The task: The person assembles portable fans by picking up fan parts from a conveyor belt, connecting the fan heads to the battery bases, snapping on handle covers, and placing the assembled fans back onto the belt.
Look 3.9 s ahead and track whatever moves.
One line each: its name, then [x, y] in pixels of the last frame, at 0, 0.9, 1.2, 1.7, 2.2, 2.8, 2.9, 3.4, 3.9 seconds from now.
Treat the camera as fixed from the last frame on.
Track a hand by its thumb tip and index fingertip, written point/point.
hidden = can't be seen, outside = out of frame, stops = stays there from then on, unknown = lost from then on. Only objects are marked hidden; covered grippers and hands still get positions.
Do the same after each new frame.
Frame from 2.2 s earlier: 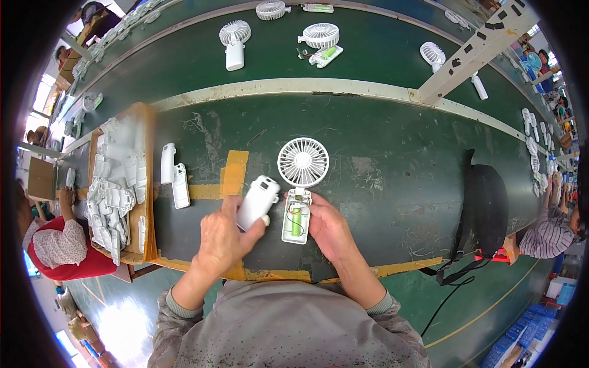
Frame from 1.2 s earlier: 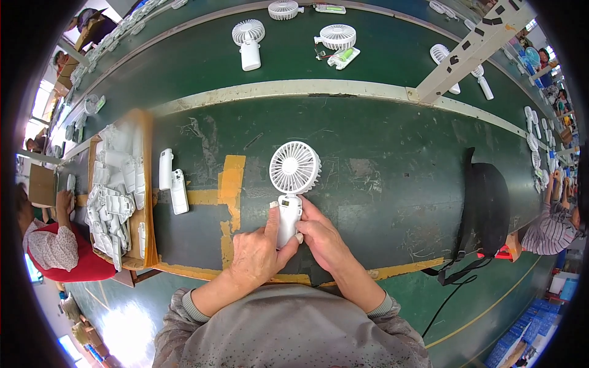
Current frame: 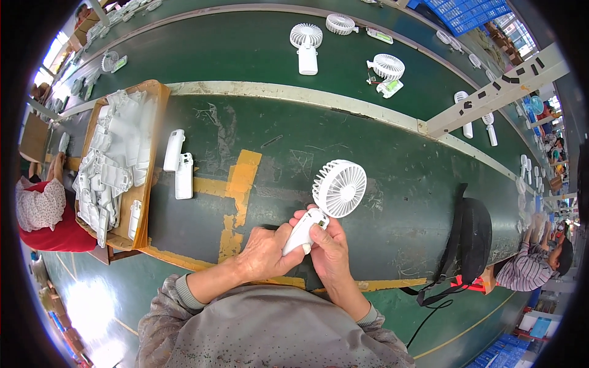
white handheld fan: [329, 203] [335, 196] [303, 205] [307, 201] [316, 192] [318, 190] [318, 191] [315, 193] [311, 193]
white handle cover: [305, 232] [314, 228] [294, 238] [297, 232] [303, 219] [287, 211] [270, 194] [258, 180] [258, 180]
left hand: [302, 250]/[290, 236] [300, 233]/[288, 207] [311, 191]/[292, 162] [307, 195]/[291, 164] [303, 241]/[292, 203] [288, 230]/[272, 191] [271, 212]/[260, 179] [293, 214]/[294, 206] [292, 226]/[292, 221]
right hand: [315, 226]/[309, 205] [314, 222]/[316, 200] [288, 227]/[288, 209] [292, 215]/[296, 202] [321, 200]/[302, 198] [321, 200]/[306, 197] [322, 200]/[305, 197] [313, 205]/[303, 202] [310, 204]/[298, 204]

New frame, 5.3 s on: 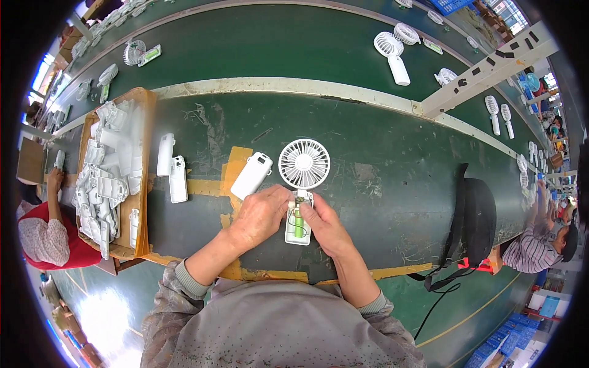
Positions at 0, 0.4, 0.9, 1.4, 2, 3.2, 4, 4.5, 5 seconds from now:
white handheld fan: [303, 184] [304, 182] [304, 183] [305, 183] [302, 182] [319, 192] [278, 50] [309, 38] [309, 38]
white handle cover: [251, 176] [253, 174] [258, 190] [293, 215] [290, 215] [302, 226] [273, 64] [297, 54] [297, 54]
white handheld fan with wired battery base: [141, 53] [141, 53] [141, 53] [141, 53] [141, 53] [141, 53] [141, 53] [196, 27] [202, 24]
left hand: [286, 202]/[288, 200] [264, 201]/[259, 183] [260, 213]/[240, 195] [293, 240]/[278, 204] [293, 240]/[279, 206] [302, 243]/[291, 228] [278, 73]/[276, 52] [200, 41]/[171, 35] [208, 36]/[195, 22]
right hand: [299, 206]/[295, 194] [305, 200]/[293, 194] [304, 200]/[292, 192] [306, 221]/[291, 190] [302, 225]/[288, 190] [310, 217]/[303, 196] [305, 197]/[298, 189] stops

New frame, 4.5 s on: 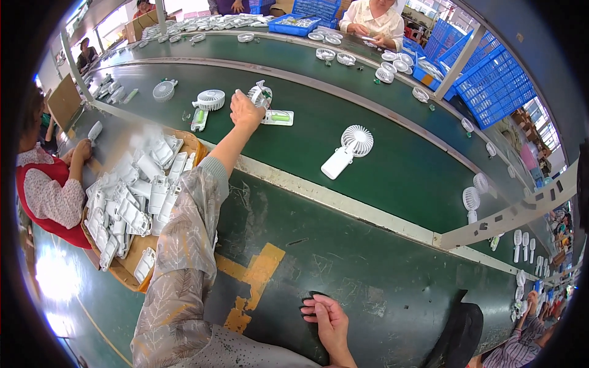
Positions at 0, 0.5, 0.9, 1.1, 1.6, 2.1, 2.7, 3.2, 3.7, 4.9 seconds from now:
white handheld fan with wired battery base: [267, 102] [286, 128] [308, 282] [293, 303] [295, 309] [313, 342] [319, 327] [325, 311] [326, 315] [324, 309]
left hand: [262, 110]/[238, 90] [278, 124]/[269, 99] [299, 246]/[305, 216] [283, 283]/[287, 254] [280, 291]/[282, 252] [297, 334]/[309, 285] [312, 304]/[311, 270] [304, 323]/[314, 309] [298, 319]/[302, 312] [294, 314]/[299, 312]
right hand: [319, 305]/[314, 297] [319, 304]/[314, 296] [355, 305]/[360, 294] [320, 317]/[344, 298] [315, 321]/[332, 305] [332, 317]/[310, 319] [306, 331]/[299, 326] [315, 312]/[304, 312] [324, 314]/[309, 308] [320, 312]/[306, 308]

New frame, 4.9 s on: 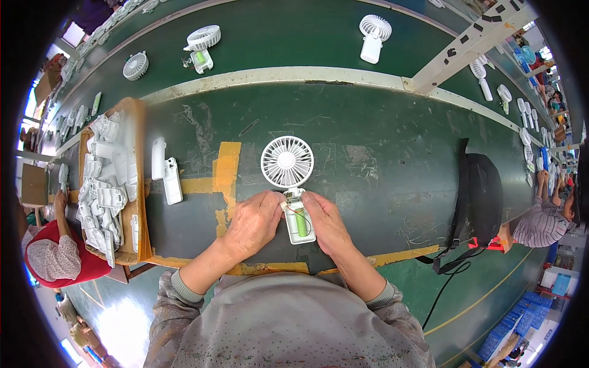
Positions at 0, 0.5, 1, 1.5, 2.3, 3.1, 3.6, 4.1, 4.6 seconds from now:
white handle cover: [172, 181] [172, 181] [172, 181] [172, 181] [172, 181] [171, 181] [238, 197] [270, 209] [283, 209]
left hand: [277, 207]/[280, 201] [281, 219]/[291, 200] [285, 222]/[295, 205] [285, 210]/[294, 199] [281, 211]/[278, 207] [187, 195]/[174, 182] [236, 216]/[223, 192] [272, 234]/[252, 208] [284, 234]/[267, 198]
right hand: [305, 195]/[291, 197] [297, 211]/[288, 195] [298, 212]/[294, 194] [303, 194]/[292, 195] [300, 191]/[293, 191] [303, 190]/[293, 189] [299, 187]/[289, 186] [305, 194]/[292, 185] [297, 212]/[284, 184]

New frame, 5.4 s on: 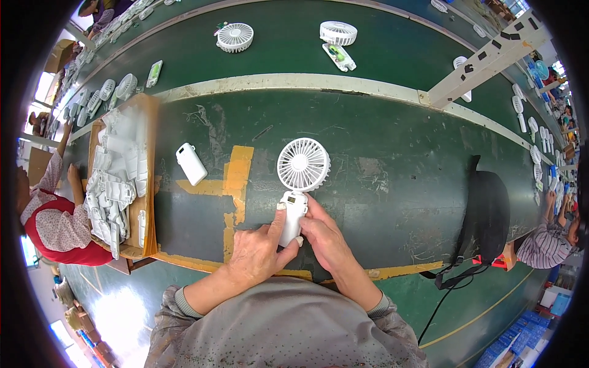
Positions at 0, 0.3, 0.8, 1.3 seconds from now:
white handheld fan with wired battery base: [300, 184] [303, 186] [317, 188] [321, 189]
left hand: [293, 244]/[279, 208] [294, 247]/[281, 210] [299, 236]/[290, 223] [300, 235]/[297, 227]

